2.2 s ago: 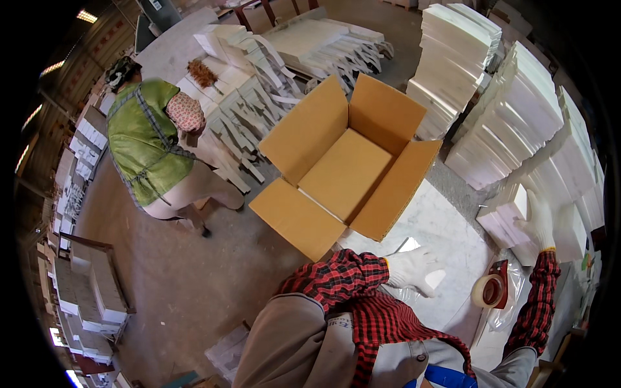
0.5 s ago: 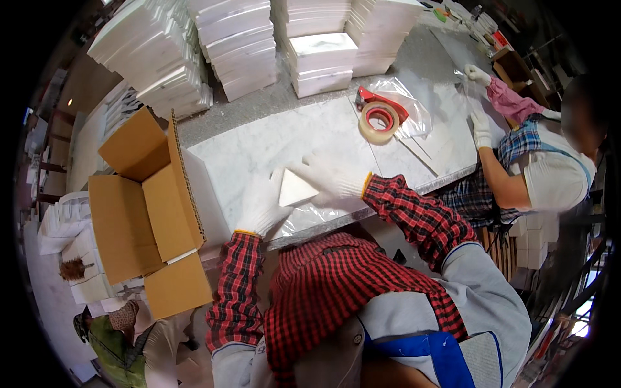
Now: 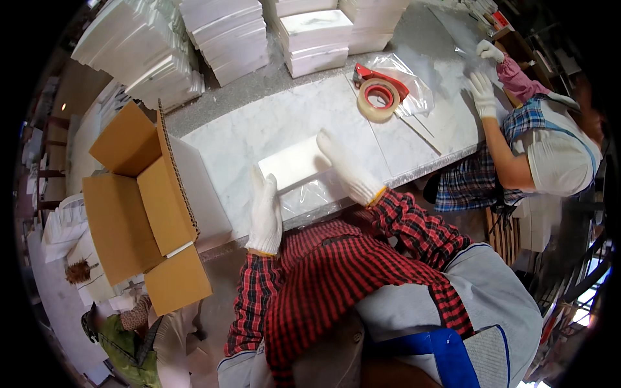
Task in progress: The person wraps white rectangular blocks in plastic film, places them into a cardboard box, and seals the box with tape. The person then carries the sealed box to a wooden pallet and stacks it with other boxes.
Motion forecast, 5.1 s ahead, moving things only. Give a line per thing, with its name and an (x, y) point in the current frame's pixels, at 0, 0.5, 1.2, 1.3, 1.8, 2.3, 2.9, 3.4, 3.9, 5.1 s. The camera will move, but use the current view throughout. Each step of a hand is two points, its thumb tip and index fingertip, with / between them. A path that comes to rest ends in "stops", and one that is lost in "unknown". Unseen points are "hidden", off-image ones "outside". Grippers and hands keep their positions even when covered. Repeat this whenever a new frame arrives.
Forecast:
white rectangular block: (295, 163) (307, 163) (313, 163) (310, 164) (296, 166) stops
clear plastic film sheet: (309, 196) (322, 194) (324, 230) (319, 240) (277, 184) (255, 126) (247, 124) (253, 126) (279, 123) (279, 120)
left hand: (270, 176)/(260, 164) (307, 181)/(307, 136) (317, 176)/(312, 138) (311, 180)/(310, 139) (265, 196)/(267, 165) (261, 155)/(262, 155) (261, 189)/(242, 175) (269, 157)/(243, 140) (262, 155)/(244, 143) (276, 160)/(279, 152)
right hand: (321, 136)/(325, 134) (335, 221)/(334, 209) (332, 231)/(327, 232) (325, 233)/(315, 235) (310, 142)/(292, 156) (269, 79)/(261, 92) (284, 68)/(260, 85) (276, 84)/(262, 98) (295, 164)/(284, 151) (324, 43)/(299, 16)

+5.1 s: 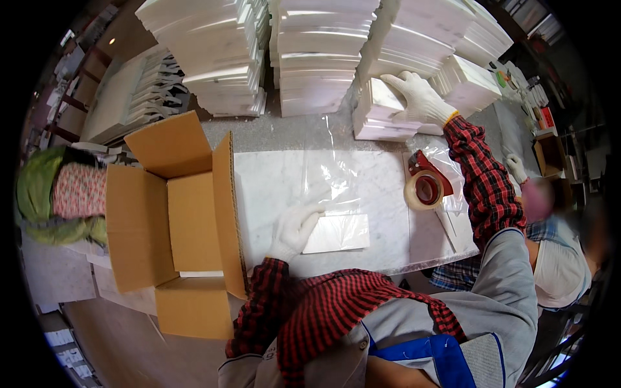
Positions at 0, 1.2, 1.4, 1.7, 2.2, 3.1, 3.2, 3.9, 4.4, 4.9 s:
white rectangular block: (396, 97) (342, 238) stops
white rectangular block: hidden (397, 102) (397, 102) (397, 102) (397, 102) (397, 102) (397, 102) (393, 99) (391, 101) (351, 200)
clear plastic film sheet: (332, 179) (337, 178) (337, 178) (326, 183) (333, 162) (344, 245) (345, 244) (351, 232) (350, 234) (346, 247)
left hand: (314, 215)/(319, 208) (324, 250)/(330, 201) (320, 246)/(329, 201) (318, 221)/(284, 176) (323, 203)/(297, 165) (343, 247)/(342, 207) (340, 253)/(339, 207) (337, 252)/(339, 208) (340, 252)/(340, 208) (338, 247)/(319, 201)
right hand: (397, 115)/(384, 77) (353, 244)/(337, 210) (351, 246)/(336, 208) (336, 169)/(351, 147) (384, 145)/(375, 135) (336, 279)/(334, 279) (332, 284)/(329, 284) (395, 121)/(396, 89) (391, 116)/(385, 82) (355, 228)/(346, 172)

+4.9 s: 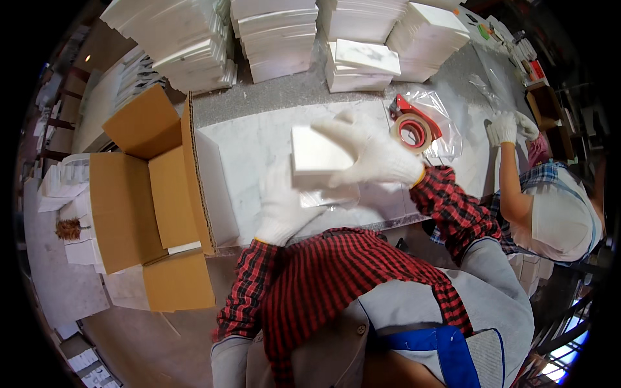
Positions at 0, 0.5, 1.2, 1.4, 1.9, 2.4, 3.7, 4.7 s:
white rectangular block: (330, 151) (318, 189) (315, 182) (316, 183) (317, 191) stops
clear plastic film sheet: (332, 202) (327, 206) (321, 213) (323, 216) (314, 187) (301, 154) (305, 154) (310, 158)
left hand: (325, 205)/(298, 159) (304, 210)/(294, 156) (268, 176)/(274, 158) (259, 186)/(270, 165) (301, 198)/(300, 172) (284, 160)/(285, 160) (280, 157)/(271, 149) (294, 169)/(284, 156)
right hand: (335, 178)/(317, 121) (326, 206)/(305, 166) (360, 166)/(363, 153) (349, 212)/(350, 202) (337, 165)/(316, 173) (314, 141)/(310, 149) (336, 154)/(330, 139) (373, 76)/(358, 42)

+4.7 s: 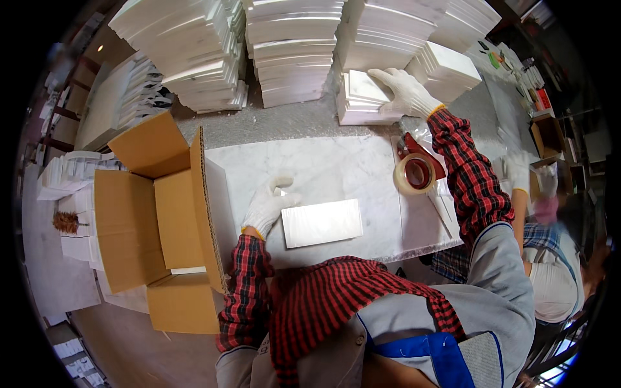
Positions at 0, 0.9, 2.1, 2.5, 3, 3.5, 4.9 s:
white rectangular block: (376, 88) (324, 220) (320, 220) (323, 221) (323, 221) (326, 213) (330, 219)
clear plastic film sheet: (315, 189) (307, 179) (307, 179) (307, 178) (322, 219) (341, 219) (332, 227)
left hand: (298, 199)/(290, 183) (301, 192)/(290, 178) (297, 188)/(293, 175) (288, 168)/(287, 159) (286, 235)/(287, 218) (320, 226)/(322, 194) (317, 241)/(321, 190)
right hand: (383, 109)/(371, 72) (339, 245)/(322, 205) (330, 242)/(310, 208) (338, 205)/(339, 162) (362, 221)/(346, 195) (352, 257)/(352, 249) (341, 245)/(330, 198)

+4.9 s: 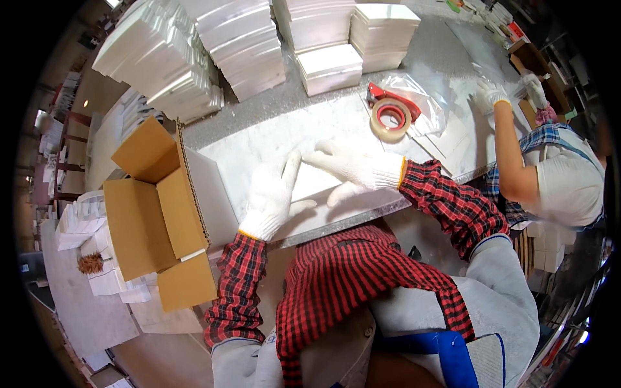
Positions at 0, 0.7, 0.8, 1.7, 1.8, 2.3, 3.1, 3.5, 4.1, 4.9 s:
white rectangular block: (315, 178) (304, 177) (303, 177) (312, 179) (312, 181) (325, 215) (132, 224) (159, 184) (174, 185) (163, 183)
clear plastic film sheet: (315, 182) (304, 179) (303, 178) (313, 184) (313, 185) (325, 217) (133, 226) (160, 187) (174, 188) (163, 183)
left hand: (310, 205)/(296, 151) (287, 180)/(267, 167) (287, 179)/(268, 171) (310, 206)/(267, 174) (311, 212)/(268, 173) (332, 239)/(296, 200) (147, 253)/(96, 201) (155, 214)/(137, 162) (168, 207)/(155, 164) (139, 305)/(120, 257)
right hand: (331, 200)/(306, 156) (323, 149)/(320, 154) (315, 158)/(320, 163) (334, 180)/(343, 142) (332, 189)/(341, 143) (347, 219)/(302, 199) (163, 211)/(109, 201) (184, 187)/(151, 160) (186, 181)/(170, 167) (321, 147)/(321, 124)

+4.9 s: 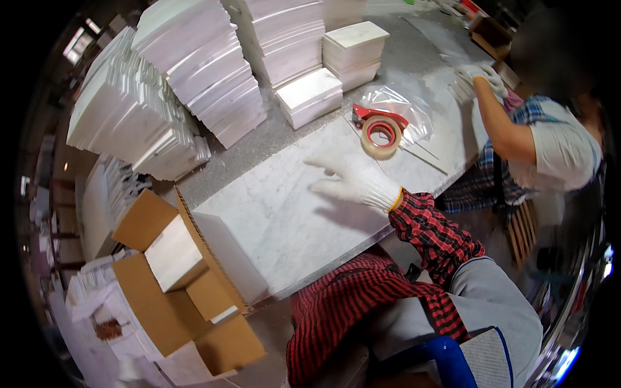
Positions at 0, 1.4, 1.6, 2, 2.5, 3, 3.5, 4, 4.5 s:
clear plastic film sheet: hidden (301, 221) (301, 224) (310, 225) (353, 239) (329, 230) (318, 208) (314, 210) (318, 206)
left hand: outside/(172, 363) (342, 303)/(341, 300) (331, 305)/(329, 306) (287, 250)/(243, 234) (353, 268)/(342, 255) (339, 277)/(333, 276) (336, 229)/(327, 211) (290, 208)/(275, 207) (280, 193)/(263, 182)
right hand: (318, 188)/(311, 163) (277, 174)/(289, 135) (294, 172)/(292, 155) (319, 191)/(307, 170) (362, 226)/(348, 211) (352, 219)/(340, 213) (347, 215)/(337, 185) (348, 251)/(325, 230) (343, 263)/(318, 244)

